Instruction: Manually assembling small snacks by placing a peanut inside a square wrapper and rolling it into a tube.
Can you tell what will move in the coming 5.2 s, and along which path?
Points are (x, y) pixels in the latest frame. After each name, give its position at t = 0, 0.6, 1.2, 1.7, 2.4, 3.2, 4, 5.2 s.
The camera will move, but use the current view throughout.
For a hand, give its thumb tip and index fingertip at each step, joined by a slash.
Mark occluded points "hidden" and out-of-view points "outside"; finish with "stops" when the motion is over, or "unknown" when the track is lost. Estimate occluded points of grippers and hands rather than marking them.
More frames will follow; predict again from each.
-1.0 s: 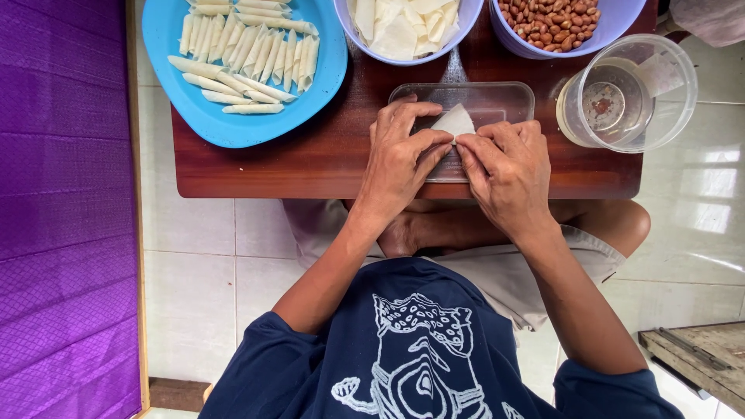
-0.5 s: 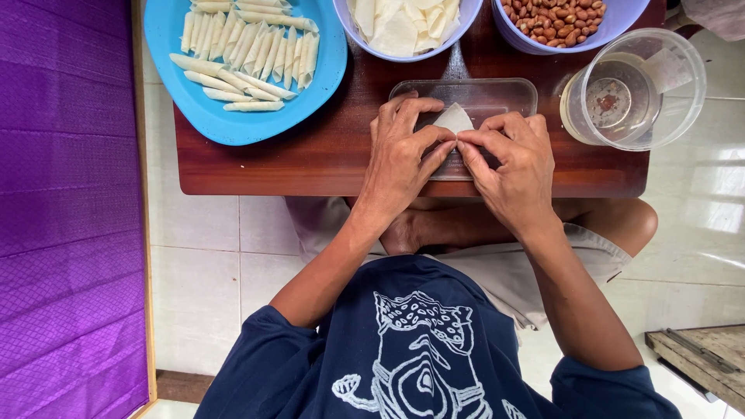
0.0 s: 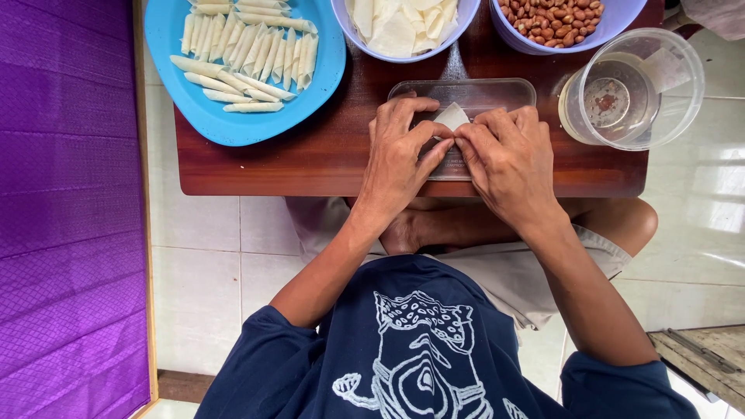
white pastry wrapper: (453, 119) (451, 120) (446, 119) (442, 117) (429, 111) (473, 110) (466, 125) (456, 138)
left hand: (452, 141)/(448, 139) (450, 138)/(446, 138) (445, 137)/(441, 136) (441, 132)/(436, 132) (417, 111)/(420, 98) (469, 126)/(464, 116) (467, 133)/(473, 116) (452, 136)/(458, 112)
right hand: (458, 133)/(461, 134) (459, 136)/(456, 137) (454, 132)/(454, 134) (449, 124)/(450, 123) (438, 112)/(437, 106) (478, 117)/(463, 122) (470, 129)/(452, 146) (461, 146)/(452, 156)

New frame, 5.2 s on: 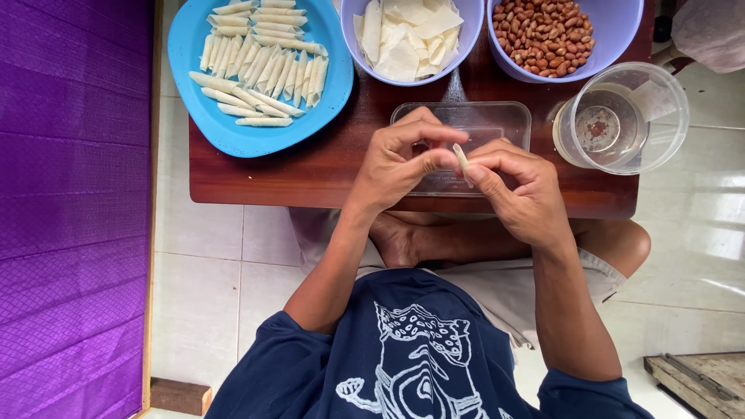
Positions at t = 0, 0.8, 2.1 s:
white pastry wrapper: (462, 161) (478, 130) (301, 145)
left hand: (459, 159)/(465, 137) (464, 154)/(463, 150) (281, 145)/(283, 135)
right hand: (467, 168)/(458, 177) (477, 142)/(456, 143) (307, 150)/(303, 153)

